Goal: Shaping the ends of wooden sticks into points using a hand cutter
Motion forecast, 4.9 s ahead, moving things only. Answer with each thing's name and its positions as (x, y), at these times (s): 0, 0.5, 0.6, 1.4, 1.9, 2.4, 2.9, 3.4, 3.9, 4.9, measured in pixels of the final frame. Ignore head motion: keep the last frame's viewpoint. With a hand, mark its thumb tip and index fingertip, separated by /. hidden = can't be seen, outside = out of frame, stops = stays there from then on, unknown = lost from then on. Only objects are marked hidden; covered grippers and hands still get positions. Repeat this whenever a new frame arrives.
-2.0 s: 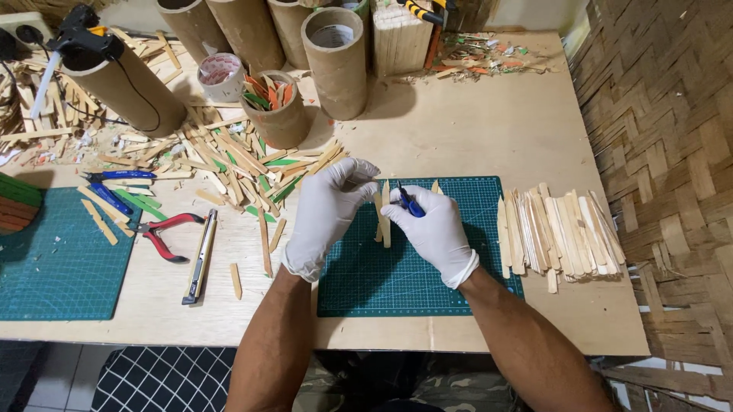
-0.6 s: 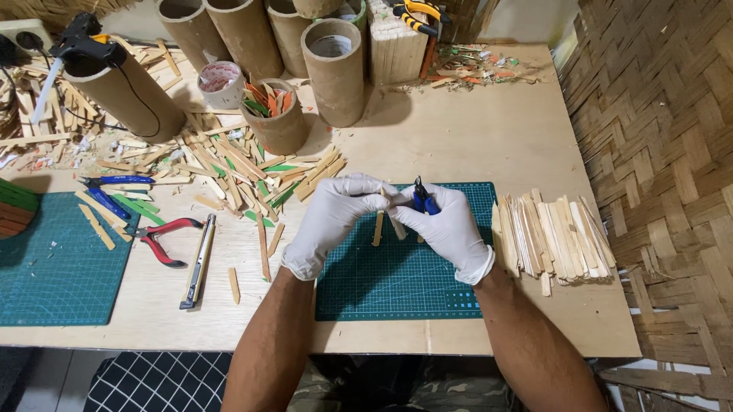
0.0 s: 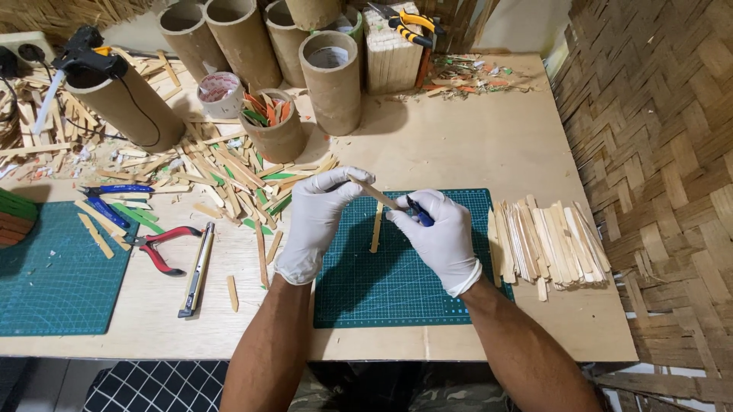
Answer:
blue-handled hand cutter: (419, 212) (421, 203) (422, 202) (409, 233) (424, 223) (414, 226) (424, 213) (462, 182) (459, 184) (427, 204)
pointed wooden stick: (377, 195) (363, 192) (363, 192) (366, 180) (370, 186) (375, 180) (369, 175) (419, 203) (415, 204) (389, 189)
left hand: (373, 187)/(366, 172) (352, 179)/(348, 170) (352, 182)/(348, 172) (367, 174)/(369, 165) (369, 176)/(369, 165) (391, 178)/(397, 171) (381, 173)/(391, 178) (420, 211)/(424, 225) (422, 209)/(425, 206) (395, 190)/(405, 195)
right hand: (395, 214)/(398, 204) (389, 208)/(390, 206) (386, 207)/(388, 212) (401, 200)/(402, 204) (393, 205)/(400, 198) (397, 202)/(403, 196) (395, 202)/(400, 194) (429, 182)/(430, 191) (422, 182)/(428, 195) (408, 193)/(407, 210)

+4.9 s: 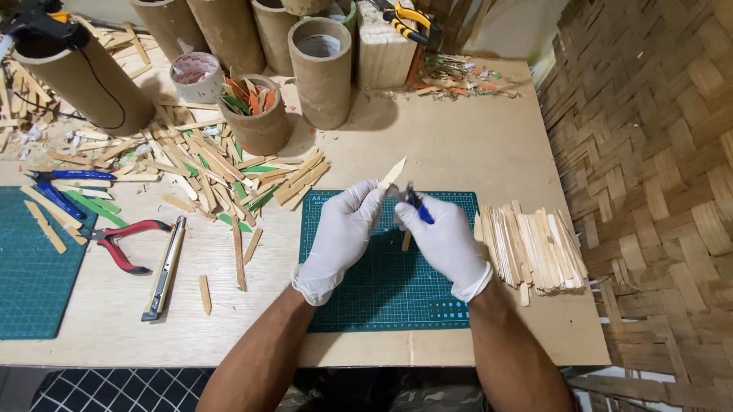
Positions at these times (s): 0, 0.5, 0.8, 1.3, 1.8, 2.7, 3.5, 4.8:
blue-handled hand cutter: (418, 206) (410, 214) (410, 214) (409, 215) (408, 216) (406, 216) (404, 213) (432, 229)
pointed wooden stick: (379, 189) (385, 193) (385, 195) (386, 196) (386, 197) (385, 197) (380, 192) (393, 213)
left hand: (385, 190)/(395, 195) (390, 195)/(392, 187) (391, 196)/(392, 188) (390, 197)/(392, 188) (387, 198)/(391, 191) (388, 197)/(393, 191) (384, 193)/(391, 191) (392, 219)/(400, 212)
right hand: (399, 194)/(397, 211) (401, 213)/(401, 212) (400, 213)/(402, 211) (401, 214)/(401, 206) (401, 216)/(399, 206) (397, 213)/(405, 234) (397, 213)/(400, 219) (421, 237)/(418, 218)

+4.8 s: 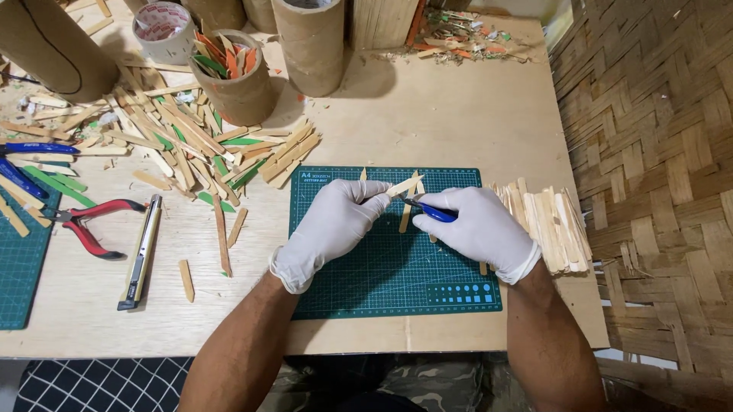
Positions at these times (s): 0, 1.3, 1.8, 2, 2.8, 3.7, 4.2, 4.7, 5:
pointed wooden stick: (388, 193) (390, 197) (392, 197) (392, 199) (393, 202) (390, 207) (384, 203) (384, 203) (377, 179)
left hand: (387, 200)/(396, 192) (390, 205)/(396, 194) (389, 201)/(395, 207) (389, 202)/(396, 211) (390, 203)/(392, 222) (389, 207)/(394, 207) (381, 204)/(388, 207) (383, 202)/(389, 213) (382, 183)/(385, 200)
right hand: (419, 220)/(415, 198) (420, 224)/(419, 202) (420, 227)/(415, 203) (420, 227)/(417, 205) (425, 235)/(415, 211) (422, 230)/(414, 208) (411, 218)/(421, 223) (415, 218)/(425, 227) (416, 204)/(414, 195)

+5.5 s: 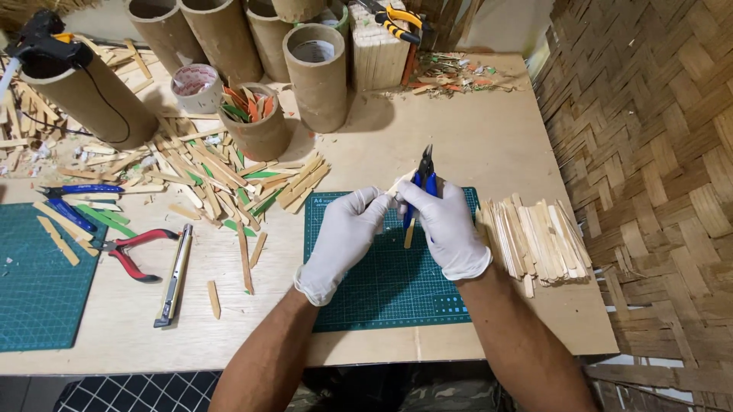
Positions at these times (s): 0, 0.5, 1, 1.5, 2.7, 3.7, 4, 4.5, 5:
blue-handled hand cutter: (425, 177) (454, 171) (456, 171) (454, 169) (401, 212) stops
pointed wooden stick: (392, 191) (416, 188) (416, 189) (414, 183) (396, 162) stops
left hand: (391, 197)/(395, 211) (400, 213)/(397, 198) (402, 218)/(401, 204) (396, 210)/(397, 206) (377, 194)/(381, 189) (379, 194)/(384, 190) stops
right hand: (394, 182)/(401, 186) (419, 176)/(430, 187) (420, 178)/(430, 188) (422, 176)/(429, 179) (394, 217)/(395, 199) (393, 218)/(392, 201) (393, 216)/(392, 206) (393, 211)/(393, 215) (394, 210)/(398, 214)

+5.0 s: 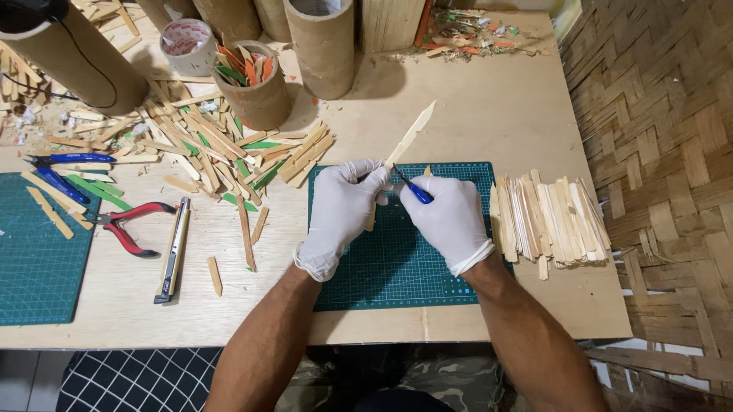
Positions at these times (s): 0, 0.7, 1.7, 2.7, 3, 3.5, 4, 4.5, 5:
blue-handled hand cutter: (417, 190) (470, 147) (473, 158) (450, 195) (450, 194) (449, 196) (451, 198) (448, 200) (454, 165)
pointed wooden stick: (409, 136) (432, 153) (438, 162) (434, 163) (433, 165) (432, 166) (438, 170) (439, 172) (423, 143)
left hand: (389, 173)/(396, 170) (399, 178)/(406, 174) (402, 189)/(407, 181) (400, 186)/(409, 187) (399, 190)/(409, 191) (401, 190)/(411, 190) (402, 194)/(409, 196) (402, 192)/(409, 194) (398, 176)/(403, 174)
right hand: (405, 187)/(409, 191) (431, 155)/(431, 139) (442, 156)/(440, 150) (441, 202)/(431, 180) (444, 203)/(432, 181) (445, 205)/(430, 178) (440, 202)/(444, 199) (443, 200)/(455, 207) (422, 178)/(424, 169)

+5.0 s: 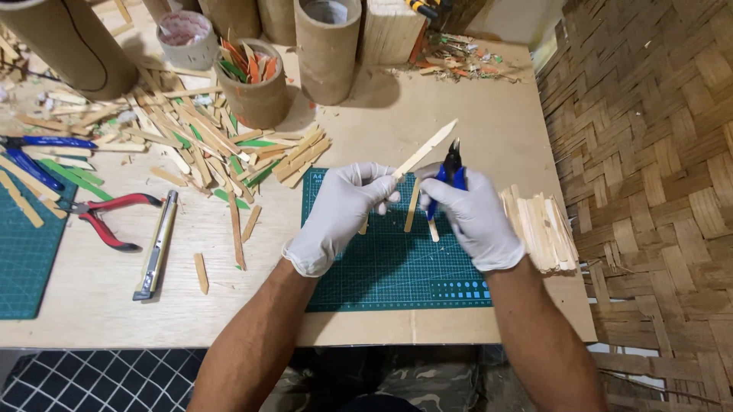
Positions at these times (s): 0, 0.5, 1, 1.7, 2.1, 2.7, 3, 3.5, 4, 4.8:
blue-handled hand cutter: (450, 173) (431, 180) (459, 167) (454, 168) (443, 175) (422, 193) (424, 187) (444, 179) (441, 182) (441, 192)
pointed wooden stick: (424, 150) (427, 155) (433, 154) (429, 169) (419, 178) (401, 202) (385, 172) (397, 171) (404, 192) (406, 205)
left hand: (399, 180)/(402, 179) (408, 186)/(401, 185) (405, 184)/(400, 182) (418, 189)/(424, 184) (422, 206)/(423, 194) (407, 190)/(399, 179) (380, 155)/(377, 156) (393, 160)/(385, 165) (382, 195)/(398, 183) (389, 206)/(394, 200)
right hand: (420, 183)/(422, 175) (396, 188)/(398, 166) (428, 166)/(432, 162) (430, 164)/(435, 170) (413, 175)/(420, 181) (407, 199)/(404, 195) (397, 200)/(403, 182) (415, 187)/(421, 186) (417, 202)/(422, 199) (423, 210)/(425, 210)

